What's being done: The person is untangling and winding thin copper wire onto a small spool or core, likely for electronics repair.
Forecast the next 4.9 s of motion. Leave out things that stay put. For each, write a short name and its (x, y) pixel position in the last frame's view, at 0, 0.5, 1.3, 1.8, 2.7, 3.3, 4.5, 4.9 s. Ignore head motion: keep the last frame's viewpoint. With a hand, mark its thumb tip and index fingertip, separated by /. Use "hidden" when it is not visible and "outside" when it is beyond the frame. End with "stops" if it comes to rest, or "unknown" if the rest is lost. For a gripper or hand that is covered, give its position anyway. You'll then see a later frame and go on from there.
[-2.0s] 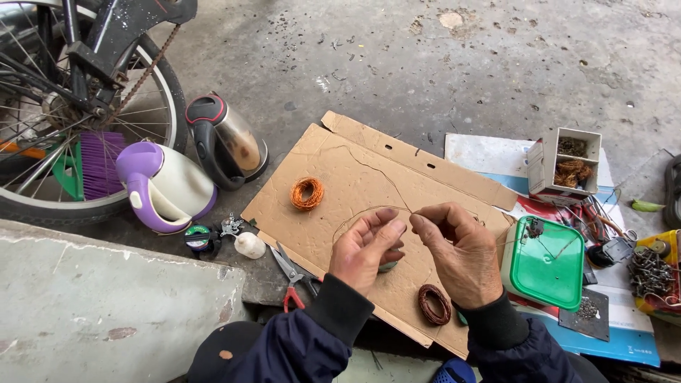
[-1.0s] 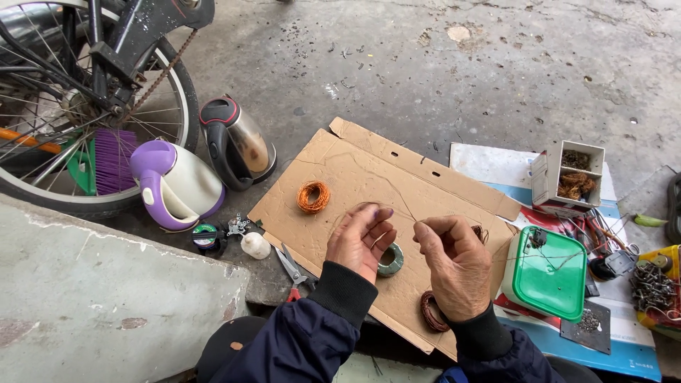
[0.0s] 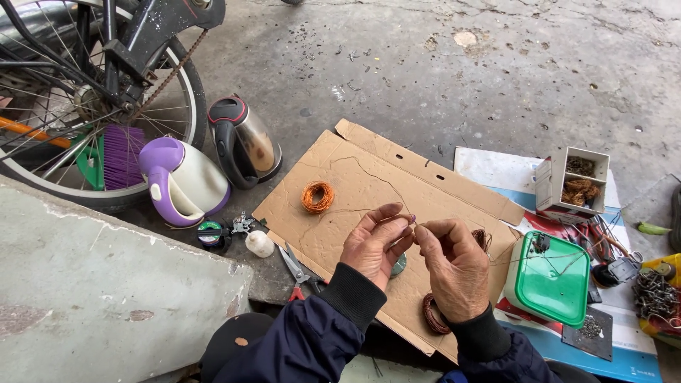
thin copper wire strand: (406, 210) (398, 216) (396, 211) (388, 211) (381, 206) (371, 205) (381, 201) (392, 222)
left hand: (400, 224)/(395, 207) (380, 208)/(377, 200) (359, 197)/(368, 183) (342, 192)/(351, 186) (322, 160)/(332, 155) (317, 155)/(319, 144) (294, 149)/(306, 140) (374, 203)/(380, 187)
right hand: (418, 236)/(421, 236) (410, 244)/(415, 244) (416, 238)/(413, 239) (412, 240)/(410, 243) (407, 240)/(407, 241) (403, 244)/(404, 247) (410, 245)/(413, 248) (411, 230)/(404, 213)

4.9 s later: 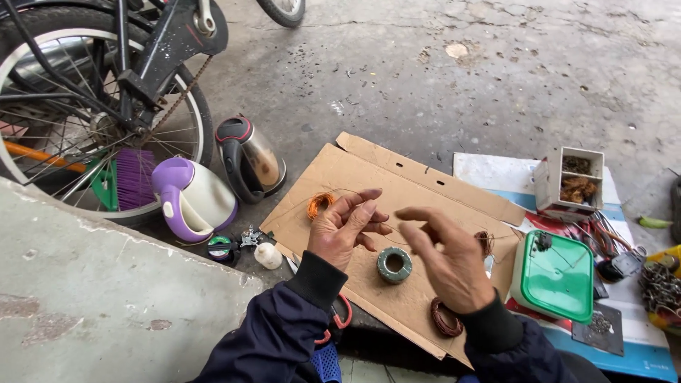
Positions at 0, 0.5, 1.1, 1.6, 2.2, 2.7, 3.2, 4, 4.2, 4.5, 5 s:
thin copper wire strand: (389, 226) (390, 223) (379, 228) (367, 222) (390, 218) (394, 226) (391, 227) (390, 234) (388, 235) (393, 232) (398, 230)
left hand: (371, 209)/(377, 193) (368, 206)/(369, 214) (352, 200)/(352, 228) (281, 170)/(292, 194) (355, 240)/(338, 235) (399, 236)/(393, 228) (394, 237)/(391, 235) (375, 224)/(377, 217) (371, 221)/(369, 222) (377, 222)/(372, 228) (384, 225)/(381, 235)
right hand: (407, 232)/(400, 216) (402, 223)/(398, 231) (393, 237)/(393, 240) (408, 239)/(410, 243) (410, 231)/(407, 234) (409, 231)/(403, 239) (400, 236)/(400, 239) (398, 242)/(391, 239) (396, 244)/(392, 239) (400, 242)/(398, 238) (406, 240)/(406, 240)

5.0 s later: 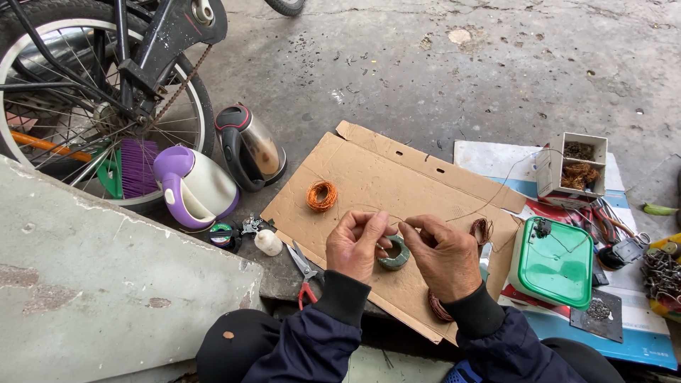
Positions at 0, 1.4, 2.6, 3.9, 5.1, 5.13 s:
thin copper wire strand: (396, 218) (399, 213) (383, 224) (386, 222) (367, 220) (367, 220)
left hand: (383, 214)/(380, 224) (373, 217)/(370, 220) (365, 218)/(360, 223) (444, 380)/(425, 372) (315, 187)/(307, 195) (318, 185)/(310, 192)
right hand: (404, 228)/(404, 228) (406, 223)/(404, 223) (401, 228)/(398, 227) (407, 235)/(405, 241) stops

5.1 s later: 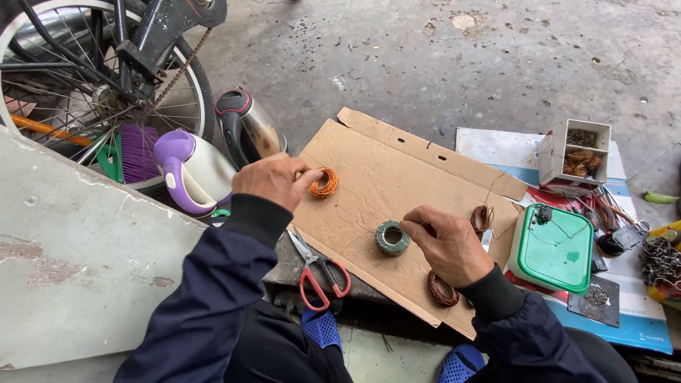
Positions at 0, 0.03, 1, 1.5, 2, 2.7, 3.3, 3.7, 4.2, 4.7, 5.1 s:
thin copper wire strand: (367, 204) (367, 204) (423, 245) (383, 230) (377, 206) (374, 187) (384, 184) (391, 177) (386, 174) (429, 167) (462, 183)
left hand: (315, 171)/(307, 179) (318, 169)/(310, 177) (424, 266)/(423, 250) (367, 232)/(376, 228) (336, 177)/(342, 176) (283, 143)/(290, 141) (275, 141)/(281, 139) (262, 143)/(267, 138) (251, 143)/(253, 131) (214, 130)/(188, 125) (425, 254)/(427, 246)
right hand: (407, 223)/(403, 230) (408, 222)/(403, 230) (431, 201)/(422, 210) (398, 220)/(388, 221) (400, 225)/(385, 229) (429, 217)/(417, 220) (466, 214)/(453, 218) (484, 218)/(471, 230) (500, 213)/(490, 222) (499, 205)/(486, 207) (480, 212)/(461, 213)

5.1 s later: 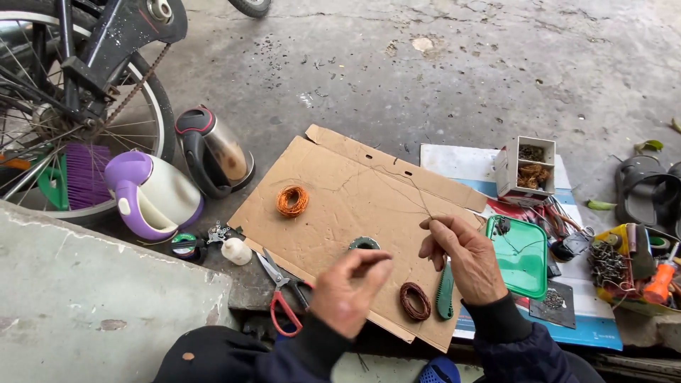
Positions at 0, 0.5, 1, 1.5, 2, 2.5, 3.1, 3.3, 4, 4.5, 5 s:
thin copper wire strand: (420, 198) (398, 203) (395, 207) (368, 234) (341, 273) (343, 296) (346, 300) (347, 300) (346, 303) (342, 301) (352, 294)
left hand: (386, 271)/(388, 262) (400, 217)/(404, 214) (400, 219)/(405, 217) (379, 249)/(379, 245) (340, 283)/(343, 277) (337, 321)/(333, 297) (335, 324)/(331, 302) (337, 325)/(333, 303) (338, 325)/(334, 303) (337, 324)/(335, 309) (334, 331)/(332, 315)
right hand: (438, 226)/(421, 227) (421, 232)/(403, 234) (424, 231)/(412, 232) (388, 254)/(382, 257) (364, 290)/(358, 289) (347, 306)/(343, 305) (346, 312)/(345, 311) (345, 313)/(345, 313) (344, 313)/(345, 314) (343, 315)/(342, 314) (357, 300)/(359, 302)

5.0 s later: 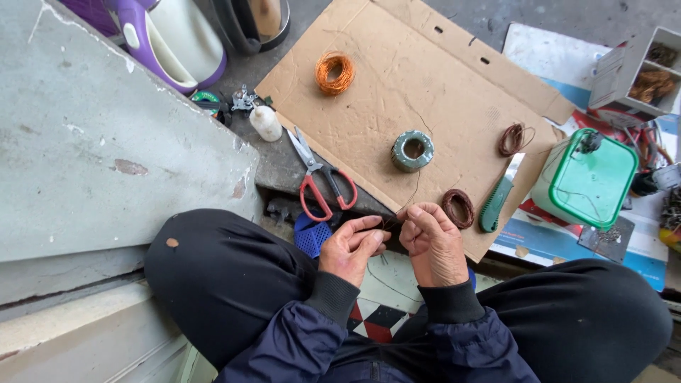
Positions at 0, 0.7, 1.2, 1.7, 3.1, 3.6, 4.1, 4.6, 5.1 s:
thin copper wire strand: (406, 202) (410, 196) (405, 228) (457, 166) (407, 212) (412, 217) (414, 221) (408, 221) (408, 220)
left hand: (380, 235)/(377, 220) (385, 227)/(395, 222) (377, 220)/(384, 221) (362, 222)/(373, 223) (383, 202)/(389, 197) (402, 222)/(403, 207) (404, 228)/(404, 207) (406, 234)/(406, 209) (411, 234)/(411, 212)
right hand: (414, 209)/(415, 211) (434, 179)/(425, 187) (444, 192)/(433, 198) (611, 95)/(611, 66) (420, 235)/(415, 236) (420, 233)/(416, 230) (421, 235)/(418, 233) (422, 236)/(420, 226) (418, 229)/(413, 232)

